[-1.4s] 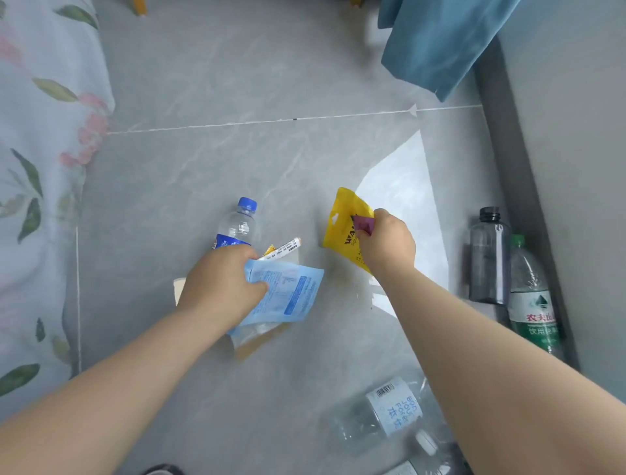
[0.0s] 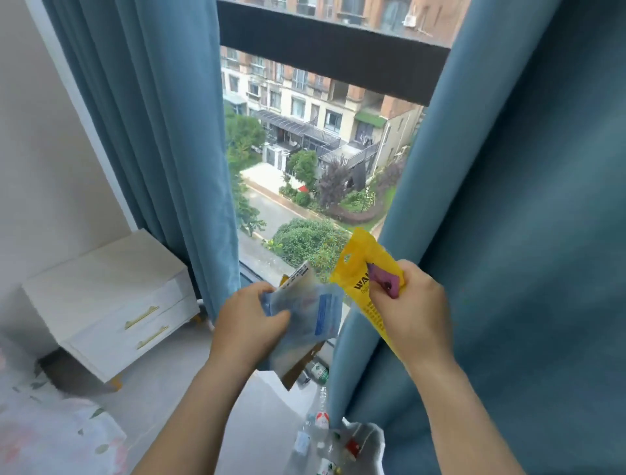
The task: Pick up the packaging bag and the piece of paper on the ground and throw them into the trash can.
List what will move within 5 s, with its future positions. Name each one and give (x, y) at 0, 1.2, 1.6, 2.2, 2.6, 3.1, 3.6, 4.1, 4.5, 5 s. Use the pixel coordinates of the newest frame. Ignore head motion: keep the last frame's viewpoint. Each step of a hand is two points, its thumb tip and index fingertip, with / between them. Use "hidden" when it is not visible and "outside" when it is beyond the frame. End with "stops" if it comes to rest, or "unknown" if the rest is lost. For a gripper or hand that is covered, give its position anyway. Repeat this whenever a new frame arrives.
bunch of pale blue and clear packaging bags: (300, 321) outside hidden hidden hidden hidden hidden outside outside outside
yellow packaging bag with purple paper scrap: (369, 282) hidden hidden hidden hidden hidden hidden outside outside outside
left hand: (284, 306)/(280, 302) outside unknown

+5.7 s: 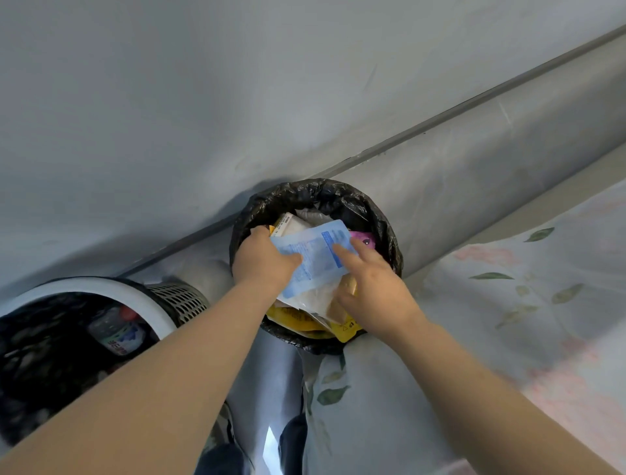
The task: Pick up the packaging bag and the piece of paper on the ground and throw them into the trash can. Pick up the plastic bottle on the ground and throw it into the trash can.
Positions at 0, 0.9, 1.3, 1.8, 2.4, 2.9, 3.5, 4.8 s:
bunch of pale blue and clear packaging bags: (313, 262) (305, 255) (296, 263) (296, 263) (296, 263) hidden hidden hidden
left hand: (299, 253)/(273, 241) (290, 281)/(291, 254) (213, 349)/(214, 323) unknown
right hand: (339, 285)/(334, 238) (325, 276)/(330, 239) (332, 354)/(333, 290) unknown

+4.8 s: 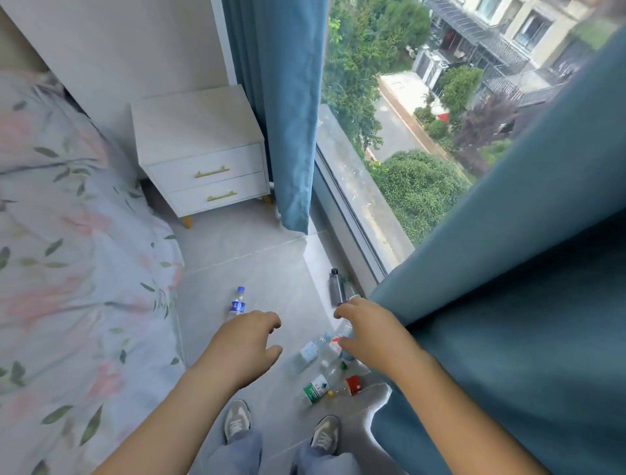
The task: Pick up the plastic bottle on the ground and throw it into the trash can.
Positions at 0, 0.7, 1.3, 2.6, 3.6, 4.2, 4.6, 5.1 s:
small blue-label bottle with blue cap: (238, 306) (238, 306) (238, 306) (295, 331) (306, 330) (300, 320) (293, 290) (271, 243)
clear bottle with red-white label and white cap: (336, 343) (336, 343) (336, 343) (336, 343) (339, 344) (332, 327) (326, 294) (318, 239)
left hand: (282, 339)/(284, 317) (262, 320)/(263, 312) (250, 319)/(246, 311) (297, 343)/(296, 331) (304, 339)/(306, 322) (298, 330)/(299, 311) (294, 301)/(289, 282) (274, 255)/(266, 233)
right hand: (338, 331)/(333, 308) (296, 316)/(292, 306) (285, 323)/(283, 316) (352, 342)/(352, 330) (344, 345)/(339, 325) (335, 337)/(344, 324) (325, 295)/(334, 296) (314, 238)/(319, 243)

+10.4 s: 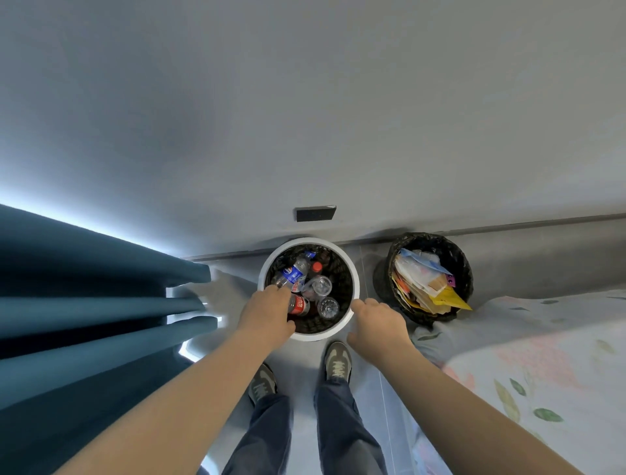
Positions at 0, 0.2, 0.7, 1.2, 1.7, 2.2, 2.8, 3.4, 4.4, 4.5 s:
left hand: (292, 318)/(288, 293) (279, 334)/(274, 309) outside/(96, 427) unknown
right hand: (353, 325)/(355, 309) (353, 339)/(354, 321) (277, 439)/(268, 383) unknown

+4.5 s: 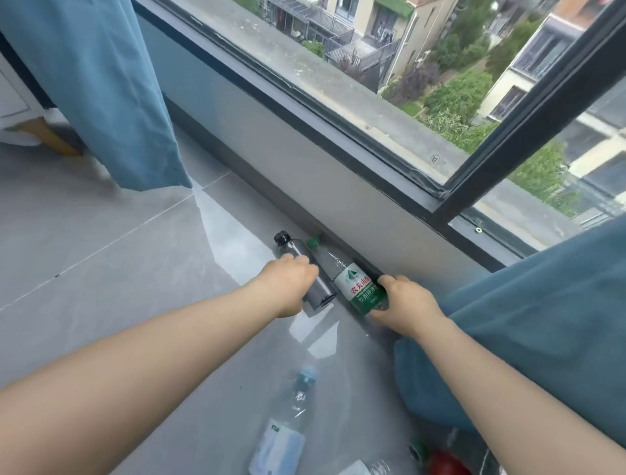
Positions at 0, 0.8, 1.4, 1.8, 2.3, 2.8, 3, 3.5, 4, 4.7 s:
dark gray bottle with black cap: (306, 271) (274, 285) (256, 309) (250, 303) outside hidden hidden hidden hidden hidden
green-label water bottle with green cap: (353, 284) (347, 292) (340, 288) (337, 261) hidden hidden hidden hidden hidden hidden
left hand: (298, 291)/(305, 275) (283, 301)/(293, 278) (263, 316)/(272, 290) (261, 316)/(246, 293) (141, 45)/(54, 22) unknown
right hand: (368, 311)/(379, 287) (359, 320)/(373, 290) (346, 321)/(361, 286) (340, 294)/(359, 280) (457, 154)/(496, 151) unknown

